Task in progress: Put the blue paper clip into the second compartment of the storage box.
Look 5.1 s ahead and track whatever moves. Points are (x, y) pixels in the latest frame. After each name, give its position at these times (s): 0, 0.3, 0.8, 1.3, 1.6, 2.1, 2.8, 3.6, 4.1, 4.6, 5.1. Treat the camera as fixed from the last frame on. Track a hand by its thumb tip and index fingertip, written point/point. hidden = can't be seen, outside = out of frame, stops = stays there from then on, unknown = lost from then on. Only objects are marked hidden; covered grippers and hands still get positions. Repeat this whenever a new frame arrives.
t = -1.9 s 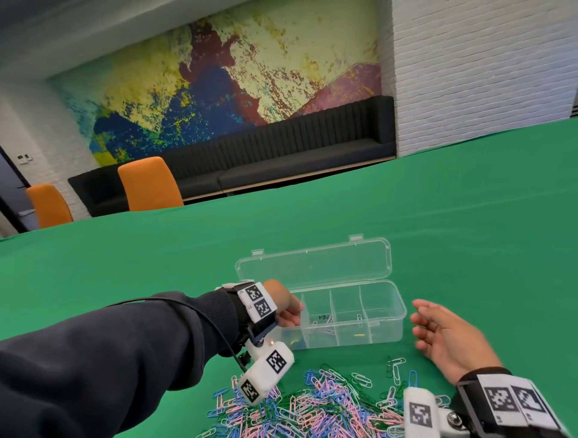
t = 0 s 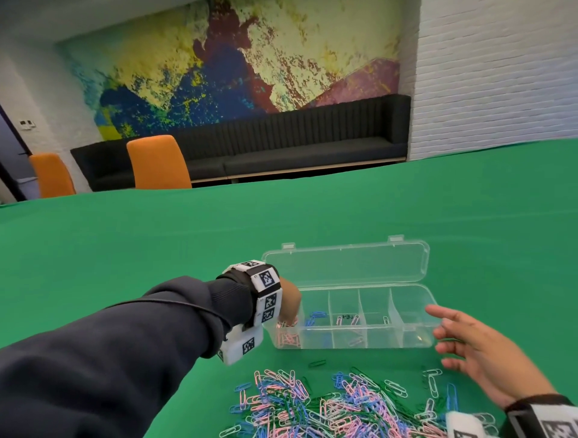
left hand: (285, 320)/(278, 317) (292, 318)/(290, 315) (286, 317)/(290, 320) (281, 316)/(280, 319) (283, 318)/(276, 325) (286, 303)/(289, 311) (273, 299)/(278, 295) (363, 284)/(362, 275) (282, 336)/(289, 339) (285, 339)/(290, 345) (281, 330)/(290, 321)
right hand: (439, 324)/(422, 311) (438, 324)/(422, 310) (436, 324)/(421, 310) (436, 323)/(421, 311) (436, 323)/(421, 311) (438, 323)/(422, 310) (438, 327)/(422, 310) (439, 325)/(423, 311) (438, 335)/(432, 340) (442, 340)/(437, 347) (443, 343)/(424, 315)

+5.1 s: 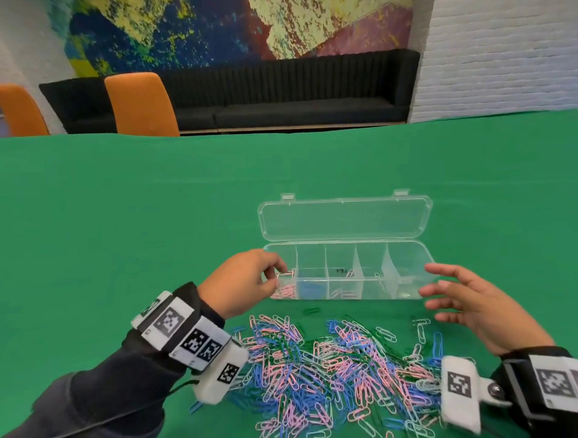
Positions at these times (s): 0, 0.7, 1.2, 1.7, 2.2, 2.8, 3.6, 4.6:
handful of mixed paper clips: hidden hidden hidden (371, 327) (333, 338) (332, 326) (316, 316) (320, 328)
small green paper clip: hidden hidden hidden hidden hidden hidden (328, 301) (351, 311)
left hand: (279, 277)/(288, 269) (372, 437)/(378, 324) (370, 356)/(383, 338) (364, 328)/(377, 341) (355, 343)/(353, 317) (317, 282)/(362, 304) (295, 272)/(352, 288) (314, 296)/(348, 295)
right hand: (444, 292)/(422, 268) (462, 270)/(452, 264) (473, 266)/(468, 263) (478, 267)/(474, 262) (473, 270)/(465, 265) (377, 274)/(380, 264) (328, 299)/(329, 303) (358, 308)/(359, 314)

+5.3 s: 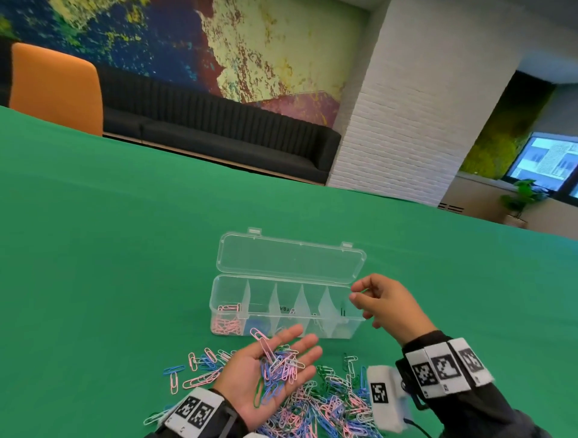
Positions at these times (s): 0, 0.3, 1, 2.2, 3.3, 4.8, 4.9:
large green paper clip: (259, 392) (262, 395) (257, 394) (258, 388) (336, 305) hidden hidden
left hand: (283, 340)/(312, 334) (288, 345)/(316, 337) (282, 337)/(308, 337) (275, 334)/(301, 325) (272, 330)/(301, 319) (291, 338)/(301, 335) (298, 341)/(292, 337)
right hand: (349, 294)/(352, 292) (305, 324)/(302, 324) (282, 349)/(283, 346) (297, 362)/(299, 359) (348, 303)/(349, 303) (268, 366)/(271, 356) (272, 369)/(274, 359)

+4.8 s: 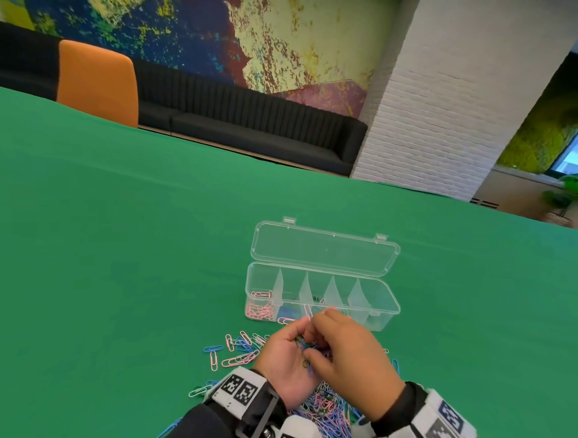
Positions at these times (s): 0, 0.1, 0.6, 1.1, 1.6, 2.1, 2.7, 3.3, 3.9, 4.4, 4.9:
handful of mixed paper clips: (306, 349) (305, 349) (318, 345) (314, 343) (307, 341) (302, 338) (302, 344) (301, 345) (317, 342) (318, 342) (302, 341)
green paper clip: hidden hidden (338, 340) (383, 301) hidden hidden hidden hidden hidden hidden hidden
left hand: (325, 326)/(334, 324) (333, 329)/(325, 325) (306, 311)/(343, 319) (305, 310)/(336, 317) (313, 323)/(336, 315) (312, 324)/(338, 315) (307, 324)/(334, 322) (306, 324)/(329, 331) (313, 324)/(341, 318) (309, 314)/(345, 320) (302, 314)/(329, 309)
right hand: (303, 351)/(307, 342) (306, 355)/(310, 345) (350, 355)/(355, 358) (375, 302)/(378, 303) (316, 369)/(299, 357) (304, 367)/(292, 354) (319, 363)/(313, 357) (318, 368)/(320, 368) (364, 302)/(371, 306) (384, 293)/(383, 292) (368, 280)/(365, 277)

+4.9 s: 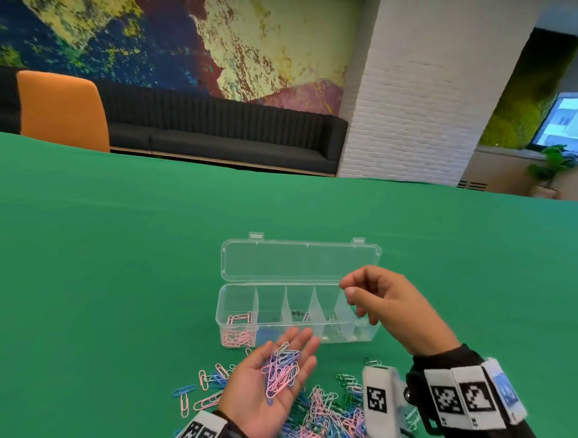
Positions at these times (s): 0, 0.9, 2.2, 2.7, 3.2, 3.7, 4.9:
handful of mixed paper clips: (281, 369) (276, 371) (279, 368) (281, 371) (280, 389) (274, 379) (265, 374)
pink paper clip: hidden hidden hidden (298, 346) (306, 341) (295, 309) hidden
left hand: (278, 339)/(308, 329) (255, 328)/(300, 336) (260, 326)/(308, 332) (278, 332)/(306, 338) (300, 355)/(307, 349) (281, 338)/(293, 347) (255, 325)/(294, 318)
right hand: (345, 293)/(341, 290) (290, 366)/(281, 361) (297, 344)/(293, 349) (305, 332)/(295, 334) (317, 322)/(310, 319) (304, 298)/(300, 296) (263, 392)/(258, 381)

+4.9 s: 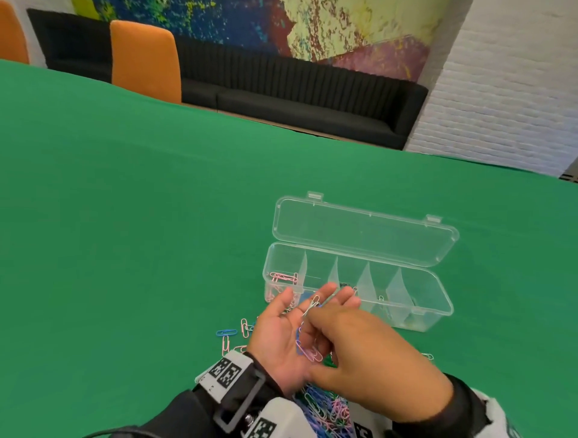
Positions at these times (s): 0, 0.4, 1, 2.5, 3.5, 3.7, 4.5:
handful of mixed paper clips: (304, 337) (299, 330) (310, 342) (310, 328) (310, 332) (309, 333) (280, 325)
pink paper clip: hidden hidden hidden hidden (312, 325) (314, 324) (298, 255)
left hand: (300, 287)/(343, 289) (296, 283)/(337, 281) (305, 296)/(338, 297) (314, 294)/(342, 282) (311, 293)/(344, 284) (309, 294)/(342, 283) (279, 280)/(273, 300)
right hand: (302, 355)/(298, 342) (311, 334)/(296, 327) (321, 322)/(308, 322) (324, 307)/(322, 308) (314, 319)/(322, 319) (323, 316)/(326, 317) (305, 251)/(308, 250)

